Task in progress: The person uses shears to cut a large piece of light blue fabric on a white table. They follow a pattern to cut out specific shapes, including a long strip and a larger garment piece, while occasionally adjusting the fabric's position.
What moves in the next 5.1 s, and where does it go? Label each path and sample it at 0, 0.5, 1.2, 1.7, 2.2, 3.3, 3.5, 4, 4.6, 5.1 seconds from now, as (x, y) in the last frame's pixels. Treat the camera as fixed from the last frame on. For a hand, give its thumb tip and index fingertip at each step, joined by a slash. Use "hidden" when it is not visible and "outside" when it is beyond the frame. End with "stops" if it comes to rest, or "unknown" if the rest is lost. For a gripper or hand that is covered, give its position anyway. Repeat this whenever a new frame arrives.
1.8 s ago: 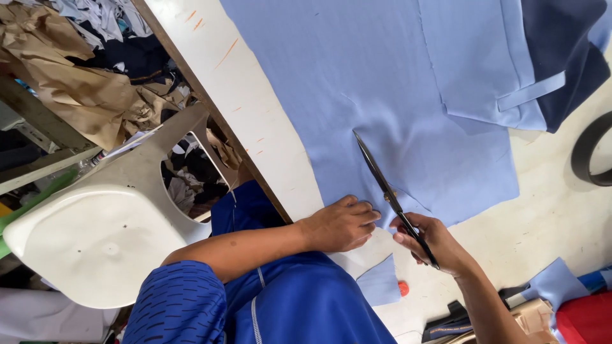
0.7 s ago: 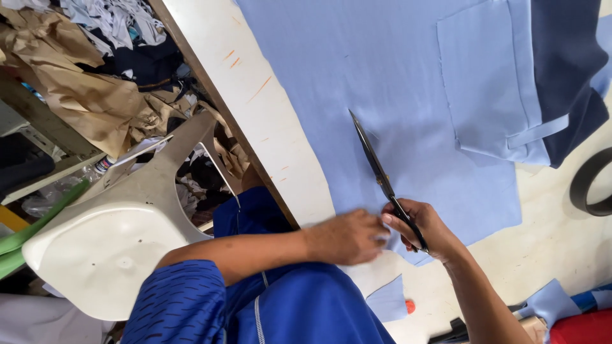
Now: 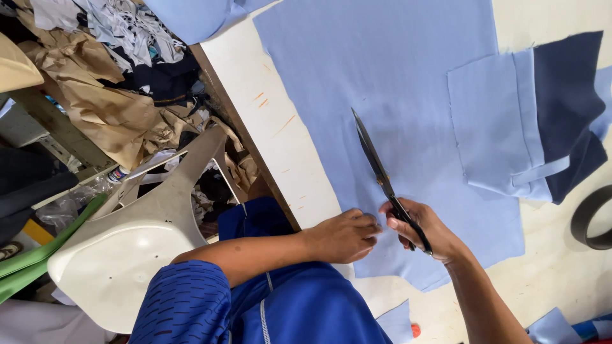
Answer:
black tailor's shears: (383, 181) (375, 152) (363, 112) (357, 89) (348, 72) (423, 318) (419, 324) (438, 338) (458, 336) (454, 333)
large light blue fabric: (402, 122) outside stops
long light blue cut strip: hidden hidden hidden hidden hidden (349, 193) (347, 194) (374, 254) (361, 234) (388, 225)
left hand: (374, 247)/(367, 243) (371, 248)/(364, 243) (370, 248)/(365, 242) (370, 247)/(365, 242) (370, 247)/(365, 242) (366, 243)/(372, 239) (373, 277)/(381, 271) (376, 273)/(386, 269) (291, 125)/(301, 99) (299, 67)/(305, 63)
right hand: (384, 217)/(381, 215) (374, 188)/(373, 189) (363, 150)/(364, 157) (358, 125)/(358, 138) (345, 107)/(355, 123) (413, 339)/(400, 326) outside/(397, 335) outside/(414, 343) (429, 343)/(455, 342) (452, 316)/(455, 311)

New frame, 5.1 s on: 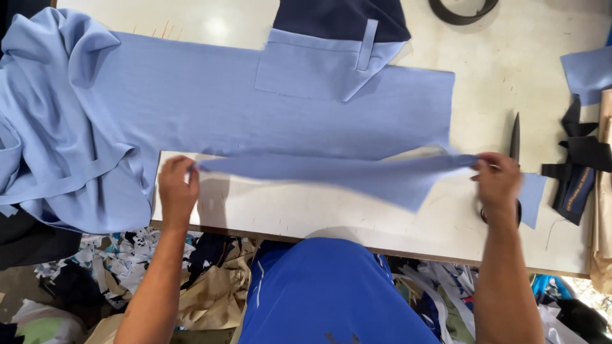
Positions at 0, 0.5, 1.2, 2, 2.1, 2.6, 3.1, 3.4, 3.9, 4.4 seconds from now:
long light blue cut strip: (339, 174) (329, 182) (327, 181) (335, 206) (344, 224) (332, 179) (315, 116) (312, 94) (311, 142) (302, 134)
left hand: (195, 172)/(195, 167) (189, 194)/(190, 188) (181, 202)/(188, 193) (175, 209)/(182, 201) (176, 201)/(181, 196) (190, 177)/(192, 175) (128, 120)/(132, 110) (136, 114)/(141, 102) (130, 122)/(139, 116) (155, 116)/(154, 123)
right hand: (482, 163)/(479, 158) (456, 206)/(461, 203) (454, 217)/(468, 214) (492, 229)/(499, 223) (530, 228)/(535, 218) (475, 168)/(474, 164) (529, 110)/(500, 118) (456, 118)/(450, 126) (479, 143)/(479, 144) (444, 104)/(440, 108)

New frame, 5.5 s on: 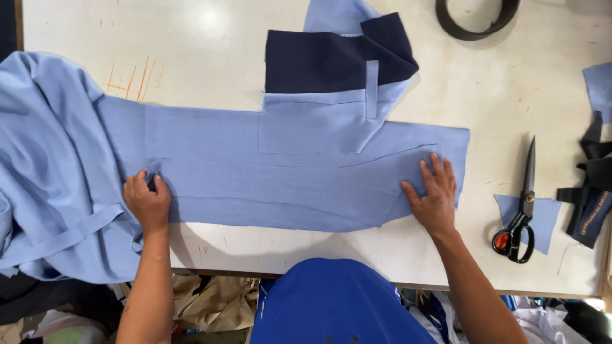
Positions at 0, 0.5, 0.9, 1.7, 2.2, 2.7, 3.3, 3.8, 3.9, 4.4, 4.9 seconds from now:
long light blue cut strip: (301, 186) (302, 187) (304, 179) (292, 181) (293, 180) (294, 179) (315, 180) stops
navy and light blue garment piece with belt loop: (333, 90) (352, 53) (354, 36) stops
left hand: (154, 176)/(145, 171) (151, 172)/(148, 169) (150, 172)/(146, 167) (144, 171)/(137, 168) (145, 171)/(139, 169) (145, 170)/(138, 167) (174, 186)/(162, 165) (129, 199)/(103, 183) (132, 201)/(101, 185) (173, 206)/(152, 187) (417, 226)/(424, 216)
right hand: (404, 178)/(421, 160) (372, 87)/(378, 66) (434, 143)/(436, 133) (433, 156)/(436, 153) (439, 154)/(440, 155) (441, 151)/(443, 151) (411, 166)/(444, 144) (410, 168)/(445, 146) (410, 168)/(445, 147) (508, 205)/(543, 198) (494, 247)/(519, 226)

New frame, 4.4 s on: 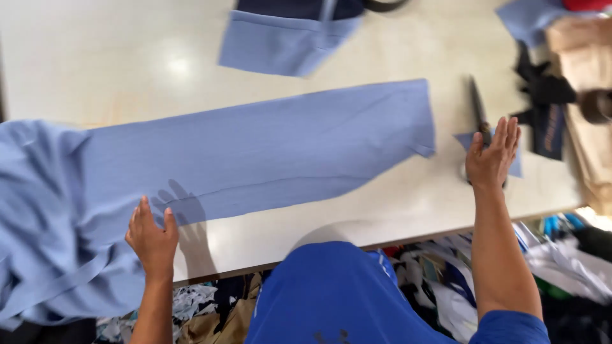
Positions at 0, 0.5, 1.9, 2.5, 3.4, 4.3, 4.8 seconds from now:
black tailor's shears: (482, 127) (488, 135) (439, 186) (445, 190) (447, 200) (441, 173) (437, 156)
left hand: (169, 211)/(145, 197) (402, 178)/(405, 166) (389, 146)/(395, 123) (393, 143)/(399, 120) (395, 140)/(399, 117) (391, 144)/(397, 120) (392, 144)/(397, 121)
right hand: (477, 134)/(504, 117) (480, 180)/(496, 153) (442, 217)/(437, 208) (446, 221)/(443, 214) (449, 226)/(443, 221) (438, 199)/(440, 198) (434, 177)/(434, 179)

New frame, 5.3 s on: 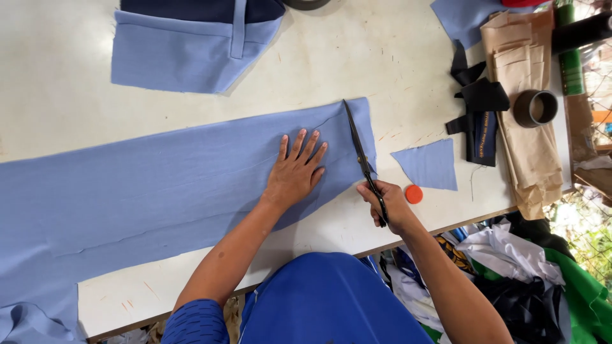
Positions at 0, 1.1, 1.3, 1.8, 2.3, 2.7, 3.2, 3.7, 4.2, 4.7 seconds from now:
black tailor's shears: (363, 162) (433, 144) (439, 133) (406, 132) (394, 133) (383, 137) (384, 139) (407, 148) (378, 254) (330, 273)
left hand: (323, 170)/(326, 145) (377, 200)/(374, 193) (371, 208)/(368, 199) (364, 177)/(361, 177) (358, 176)/(362, 181) (358, 176)/(362, 182) (358, 179)/(362, 186) (344, 200)/(344, 192) (298, 196)/(309, 182) (298, 197)/(309, 177)
right hand: (358, 185)/(361, 194) (467, 162)/(452, 157) (473, 145)/(458, 142) (443, 138)/(438, 133) (433, 137)/(420, 131) (418, 140)/(408, 135) (419, 144)/(408, 140) (445, 159)/(432, 158) (393, 286)/(380, 272) (328, 307)/(322, 292)

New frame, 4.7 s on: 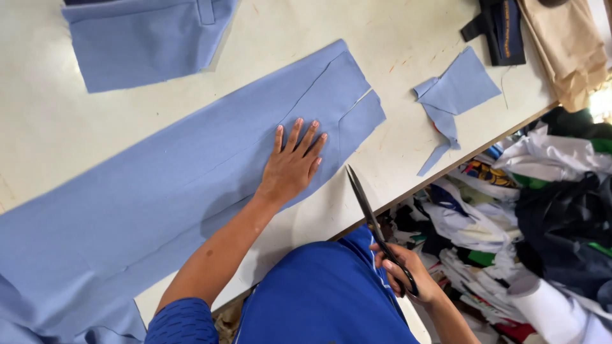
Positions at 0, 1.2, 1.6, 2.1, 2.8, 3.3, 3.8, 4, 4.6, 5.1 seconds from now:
black tailor's shears: (374, 226) (344, 187) (347, 186) (449, 166) (406, 144) (389, 126) (382, 111) (381, 111) (390, 119) (379, 92)
small light blue corner offcut: hidden (365, 119) (365, 119) (451, 105) (446, 101) stops
left hand: (319, 158)/(326, 134) (320, 158)/(326, 135) (321, 159)/(327, 135) (333, 154)/(339, 131) (346, 90)/(338, 61) stops
right hand: (382, 259)/(371, 247) (333, 215)/(334, 219) (338, 213)/(336, 216) (445, 194)/(435, 196) (415, 176)/(410, 174) (390, 160)/(392, 156) (383, 147)/(387, 142) (383, 144)/(386, 144) (392, 151)/(393, 146) (385, 122)/(387, 126)

